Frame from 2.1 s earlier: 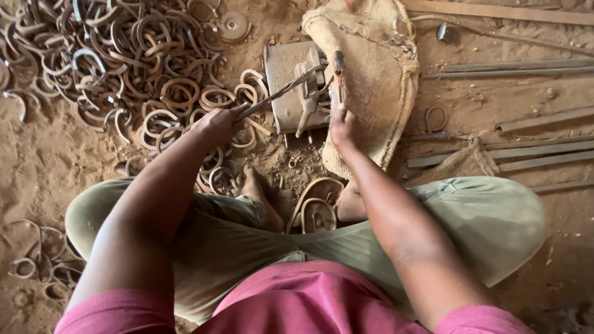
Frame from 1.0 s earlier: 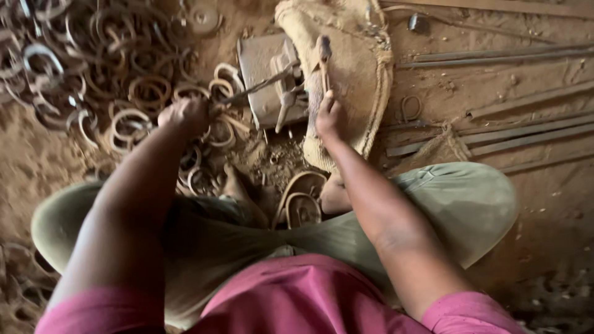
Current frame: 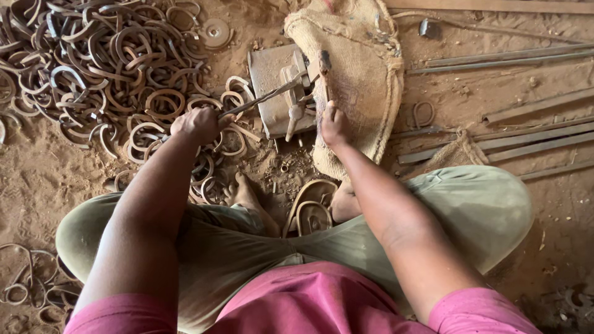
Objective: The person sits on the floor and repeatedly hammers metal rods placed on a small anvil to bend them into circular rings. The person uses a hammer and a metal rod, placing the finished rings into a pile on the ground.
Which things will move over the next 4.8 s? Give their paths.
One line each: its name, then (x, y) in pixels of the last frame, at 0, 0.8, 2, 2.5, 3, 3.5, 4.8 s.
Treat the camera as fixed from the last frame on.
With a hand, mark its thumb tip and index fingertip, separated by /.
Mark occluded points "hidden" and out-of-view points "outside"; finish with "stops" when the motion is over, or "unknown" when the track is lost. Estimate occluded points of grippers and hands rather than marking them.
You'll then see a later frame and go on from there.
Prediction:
long metal tongs: (249, 105) (249, 106) (246, 124) stops
small wooden-handled hammer: (328, 82) (327, 83) (326, 77) (323, 88) (338, 92) (332, 97) (287, 24)
gray curved metal ring: (307, 82) (308, 83) outside outside outside outside (239, 72)
left hand: (233, 118)/(214, 128) (234, 118)/(217, 127) (218, 49)/(215, 57) (248, 0)/outside (246, 16)/outside outside (227, 80)/(226, 88)
right hand: (331, 101)/(324, 121) (331, 100)/(324, 120) (327, 94)/(323, 114) (321, 96)/(320, 118) (332, 106)/(333, 120) (331, 98)/(337, 106) (291, 52)/(290, 76)

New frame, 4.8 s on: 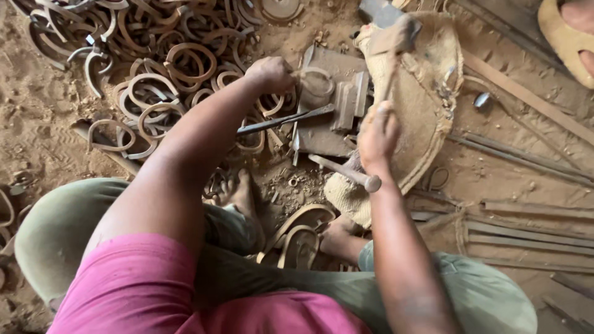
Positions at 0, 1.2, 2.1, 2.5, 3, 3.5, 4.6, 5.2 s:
long metal tongs: (274, 122) (274, 122) (225, 75) (252, 87) (276, 104) (274, 104) (287, 121) (280, 116)
small wooden-handled hammer: (391, 70) (371, 101) (329, 168) (329, 168) (329, 168) (320, 172) (420, 191) (383, 165)
gray curved metal ring: (316, 85) (313, 93) (311, 97) (340, 110) (344, 139) (343, 132) (346, 167) (345, 153)
left hand: (295, 82)/(286, 85) (293, 82)/(276, 93) (212, 105)/(226, 91) (238, 122)/(251, 105) (281, 134)/(269, 126) (277, 131)/(259, 126) (278, 162)/(269, 151) (285, 145)/(264, 142)
right hand: (387, 104)/(370, 122) (374, 134)/(364, 145) (312, 105)/(316, 97) (359, 119)/(344, 112) (362, 156)/(376, 143) (318, 191)/(328, 177) (411, 206)/(390, 211) (377, 182)/(361, 193)

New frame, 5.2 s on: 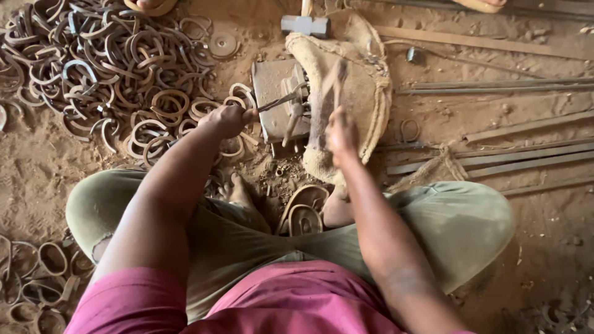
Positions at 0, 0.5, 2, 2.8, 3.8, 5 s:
long metal tongs: (258, 110) (253, 109) (249, 112) (247, 112) (201, 116) (194, 96)
small wooden-handled hammer: (338, 93) (321, 82) (318, 93) (317, 92) (333, 93) hidden
left hand: (255, 111)/(242, 120) (256, 109)/(239, 121) (254, 113)/(241, 126) (254, 112)/(240, 121) (205, 136)/(208, 122) (193, 32)/(184, 26)
right hand: (339, 109)/(332, 126) (327, 102)/(321, 125) (320, 113)/(315, 132) (324, 108)/(317, 128) (334, 109)/(329, 121) (246, 129)/(234, 103)

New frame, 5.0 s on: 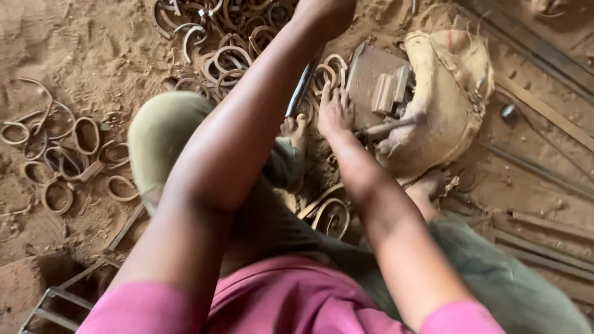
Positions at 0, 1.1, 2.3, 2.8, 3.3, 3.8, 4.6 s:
long metal tongs: (311, 60) (413, 95) (404, 89) (354, 68) (337, 99) (339, 116) (338, 123)
small wooden-handled hammer: hidden (373, 152) (373, 152) (373, 152) (368, 147) (474, 99) (431, 94)
rusty curved metal ring: hidden (572, 131) (538, 121) (443, 56) (400, 87) (400, 94) (401, 98)
left hand: (356, 1)/outside (384, 124)/(388, 104) (378, 108)/(382, 86) (343, 80)/(331, 77) (327, 112)/(319, 110) (343, 123)/(317, 127) (345, 127)/(321, 134)
right hand: (326, 110)/(329, 81) outside/(591, 132) (555, 128)/(535, 93) (376, 166)/(385, 175) (358, 169)/(375, 157) (456, 126)/(440, 126) (429, 112)/(427, 117)

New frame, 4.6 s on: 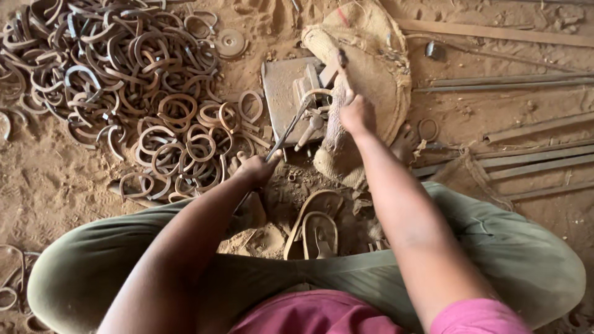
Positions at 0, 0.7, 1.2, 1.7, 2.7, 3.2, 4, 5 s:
small wooden-handled hammer: (344, 81) (377, 81) (357, 64) (339, 96) (332, 97) (336, 98) (338, 95) (352, 93)
left hand: (282, 150)/(270, 163) (288, 147)/(274, 163) (289, 147)/(273, 161) (294, 154)/(277, 168) (290, 152)/(275, 168) (292, 153)/(276, 170) (292, 146)/(276, 163) (286, 144)/(272, 166)
right hand: (350, 97)/(354, 100) (375, 104)/(363, 117) (362, 97)/(350, 117) (342, 113)/(338, 123) (335, 114)/(331, 127) (338, 114)/(333, 128) (341, 111)/(338, 126) (352, 111)/(346, 123)

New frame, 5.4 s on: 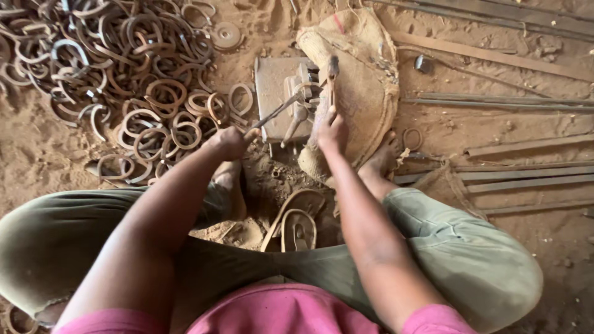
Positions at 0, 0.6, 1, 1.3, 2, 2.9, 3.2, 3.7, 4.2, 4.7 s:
long metal tongs: (258, 125) (258, 129) (255, 134) (258, 134) (256, 134) (254, 127) (253, 125) (256, 124) (257, 138) (256, 136)
small wooden-handled hammer: (332, 88) (336, 76) (345, 93) (325, 98) (325, 96) (335, 87) (331, 90) (335, 89) (324, 95) (324, 95)
left hand: (258, 131)/(238, 146) (260, 134)/(240, 149) (260, 138)/(249, 147) (262, 138)/(247, 148) (261, 138)/(245, 154) (256, 137)/(242, 149) (252, 136)/(252, 123) (259, 128)/(244, 140) (265, 141)/(251, 151) (263, 141)/(246, 151)
right hand: (334, 104)/(329, 116) (336, 94)/(332, 102) (345, 109)/(331, 120) (325, 116)/(317, 127) (325, 113)/(314, 131) (332, 106)/(324, 115) (331, 106)/(327, 119) (335, 106)/(328, 117) (323, 112)/(317, 125) (324, 112)/(317, 126)

